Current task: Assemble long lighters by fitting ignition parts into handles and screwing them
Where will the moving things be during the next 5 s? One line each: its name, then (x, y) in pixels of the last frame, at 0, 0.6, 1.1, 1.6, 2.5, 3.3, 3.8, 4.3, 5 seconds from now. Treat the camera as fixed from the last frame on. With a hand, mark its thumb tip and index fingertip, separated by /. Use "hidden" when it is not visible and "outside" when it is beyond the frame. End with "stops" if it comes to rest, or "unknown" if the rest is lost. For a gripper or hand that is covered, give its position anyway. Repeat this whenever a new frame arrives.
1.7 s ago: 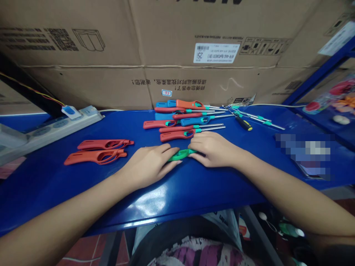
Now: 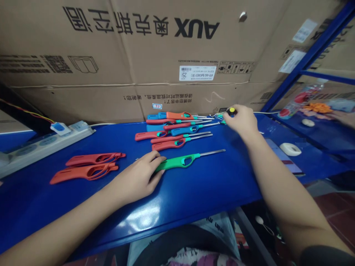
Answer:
green long lighter: (183, 161) (185, 173) (181, 176) (180, 177) (186, 165) (184, 165) (184, 165) (186, 164) (183, 165)
black and yellow screwdriver: (231, 112) (158, 141) (136, 154) (138, 153) (187, 136) (186, 141) (186, 142) (185, 146) (173, 145)
small silver screw: hidden (134, 162) (134, 162) (132, 163) (167, 153) (167, 163) (168, 165) (169, 168) hidden
left hand: (163, 170)/(168, 162) (172, 185)/(176, 173) (172, 189)/(172, 181) (171, 189)/(171, 181) (173, 178)/(175, 162) (168, 165)/(169, 163) (169, 169)/(170, 168) (171, 173)/(169, 173) (176, 178)/(175, 177)
right hand: (227, 113)/(227, 113) (161, 141)/(168, 136) (149, 149)/(152, 149) (151, 147)/(154, 148) (197, 124)/(195, 129) (193, 129)/(192, 135) (193, 130)/(194, 136) (190, 134)/(192, 141) (172, 151)/(171, 125)

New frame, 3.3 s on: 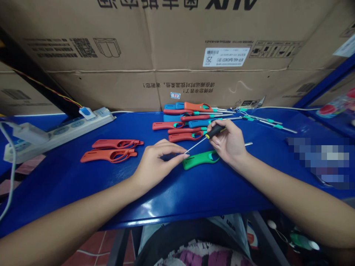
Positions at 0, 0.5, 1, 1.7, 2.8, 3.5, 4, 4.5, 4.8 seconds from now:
black and yellow screwdriver: (214, 132) (215, 132) (221, 137) (209, 131) (203, 138) (199, 136) (202, 138) (208, 136) (210, 136)
left hand: (187, 156)/(188, 155) (189, 160)/(189, 159) (189, 165)/(187, 165) (194, 171)/(194, 169) (190, 170)/(193, 160) (192, 173)/(192, 165) (194, 172)/(194, 165) (193, 172)/(198, 161) (194, 172)/(200, 161)
right hand: (217, 120)/(215, 127) (218, 121)/(217, 128) (217, 124)/(219, 132) (197, 141)/(200, 111) (194, 149)/(194, 120) (192, 149)/(185, 120) (203, 139)/(189, 117) (195, 148)/(192, 124) (198, 148)/(194, 126)

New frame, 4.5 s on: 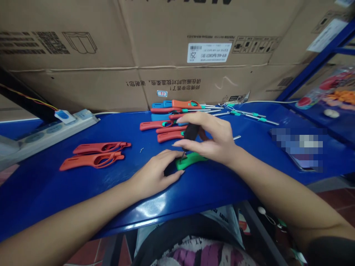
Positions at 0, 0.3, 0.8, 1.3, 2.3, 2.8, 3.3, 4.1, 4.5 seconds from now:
black and yellow screwdriver: (190, 134) (192, 133) (183, 131) (193, 138) (184, 137) (191, 143) (188, 142) (182, 144) (182, 145)
right hand: (178, 147)/(174, 123) (180, 147)/(175, 124) (188, 128)/(170, 111) (181, 150)/(174, 130) (191, 132)/(168, 121) (181, 157)/(172, 134) (184, 146)/(175, 132) (188, 143)/(168, 129) (182, 146)/(167, 130)

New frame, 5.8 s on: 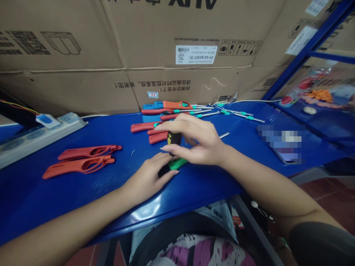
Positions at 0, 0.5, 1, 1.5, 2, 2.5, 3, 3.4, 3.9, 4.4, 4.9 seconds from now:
green long lighter: (182, 162) (184, 159) (188, 154) (187, 153) (177, 140) (168, 98) (172, 102) (169, 101) stops
black and yellow screwdriver: (174, 139) (173, 141) (237, 87) (245, 104) (240, 130) (240, 130) (240, 129) stops
red handle shell half: (89, 152) (89, 152) (89, 152) (89, 152) (89, 152) (89, 152) (89, 152) (89, 152) (86, 152) (100, 125) (180, 163)
left hand: (178, 171)/(181, 161) (178, 171)/(181, 161) (173, 169)/(180, 156) (171, 164)/(175, 153) (157, 146)/(162, 141) (152, 99)/(155, 101) (153, 97)/(152, 95) (130, 104)/(132, 79) (63, 155)/(85, 147) (92, 134)/(101, 126) (174, 170)/(181, 159)
right hand: (169, 148)/(156, 129) (176, 140)/(157, 130) (225, 85)/(231, 87) (233, 108)/(236, 110) (228, 127)/(233, 125) (228, 126)/(233, 125) (226, 125)/(232, 125) (235, 97)/(234, 93) (215, 110)/(211, 107) (215, 106)/(211, 105) (188, 172)/(190, 164)

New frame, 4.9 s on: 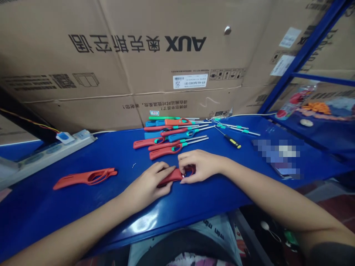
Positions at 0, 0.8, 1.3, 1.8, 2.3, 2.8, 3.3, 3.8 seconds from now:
red handle shell half: (175, 175) (172, 167) (171, 164) (168, 167) (175, 158) (179, 185) (179, 181) (175, 177)
red handle shell half: (175, 178) (170, 170) (168, 167) (164, 171) (169, 168) (167, 167) (168, 162) (168, 162)
metal ignition tube with wires: (245, 131) (245, 131) (245, 131) (245, 131) (245, 131) (245, 131) (245, 131) (235, 127)
left hand: (171, 182)/(177, 171) (171, 178)/(175, 163) (170, 175)/(172, 161) (169, 174)/(169, 165) (168, 174)/(170, 160) (170, 174)/(172, 162) (173, 189)/(176, 172) (171, 186)/(173, 172)
right hand: (183, 184)/(185, 176) (187, 168)/(191, 164) (187, 161)/(188, 161) (182, 170)/(182, 171) (192, 148)/(193, 150) (189, 176)/(200, 173) (211, 129)/(203, 121) (235, 130)/(234, 128)

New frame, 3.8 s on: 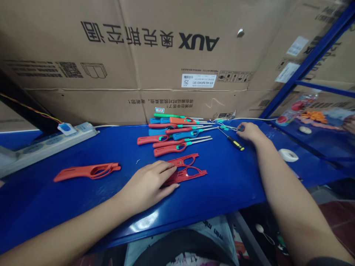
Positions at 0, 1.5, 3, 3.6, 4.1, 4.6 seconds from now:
metal ignition tube with wires: (239, 130) (194, 158) (194, 169) (194, 170) (192, 171) (192, 171)
left hand: (177, 184)/(178, 170) (171, 169)/(172, 159) (172, 172)/(176, 169) (172, 173)/(176, 170) (170, 173)/(173, 172) (170, 170)/(172, 171)
right hand: (238, 133)/(237, 131) (196, 162)/(193, 162) (197, 170)/(198, 173) (194, 174)/(185, 172) (189, 180)/(190, 180) (188, 179)/(186, 175)

